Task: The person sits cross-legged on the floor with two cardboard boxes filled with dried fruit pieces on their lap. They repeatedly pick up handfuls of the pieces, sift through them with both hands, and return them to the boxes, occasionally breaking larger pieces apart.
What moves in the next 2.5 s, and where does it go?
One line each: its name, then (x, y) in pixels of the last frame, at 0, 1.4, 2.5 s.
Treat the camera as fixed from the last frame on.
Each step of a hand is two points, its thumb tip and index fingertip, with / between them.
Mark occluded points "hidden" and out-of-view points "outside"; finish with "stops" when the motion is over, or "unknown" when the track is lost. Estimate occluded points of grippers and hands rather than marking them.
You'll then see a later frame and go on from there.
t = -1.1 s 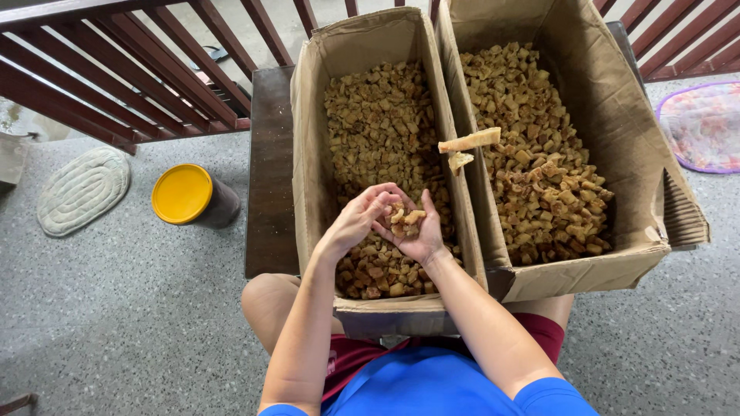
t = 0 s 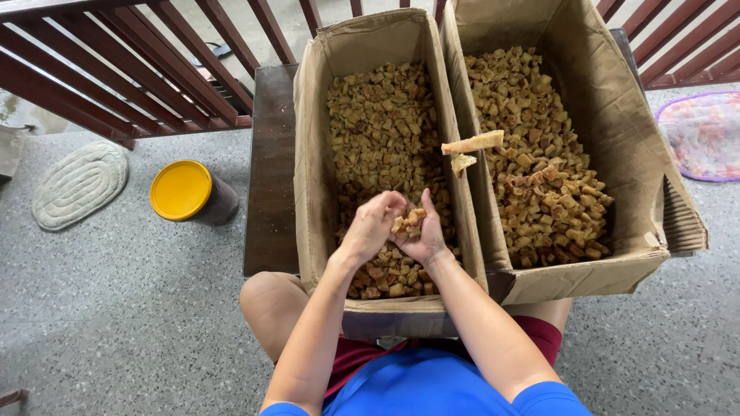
handful of dried fruit pieces: (409, 223) (425, 211) (406, 218)
left hand: (393, 212)/(403, 203) (379, 220)/(377, 212) (393, 194)/(397, 184)
right hand: (431, 189)/(395, 194) (449, 188)/(426, 187) (420, 189)/(397, 191)

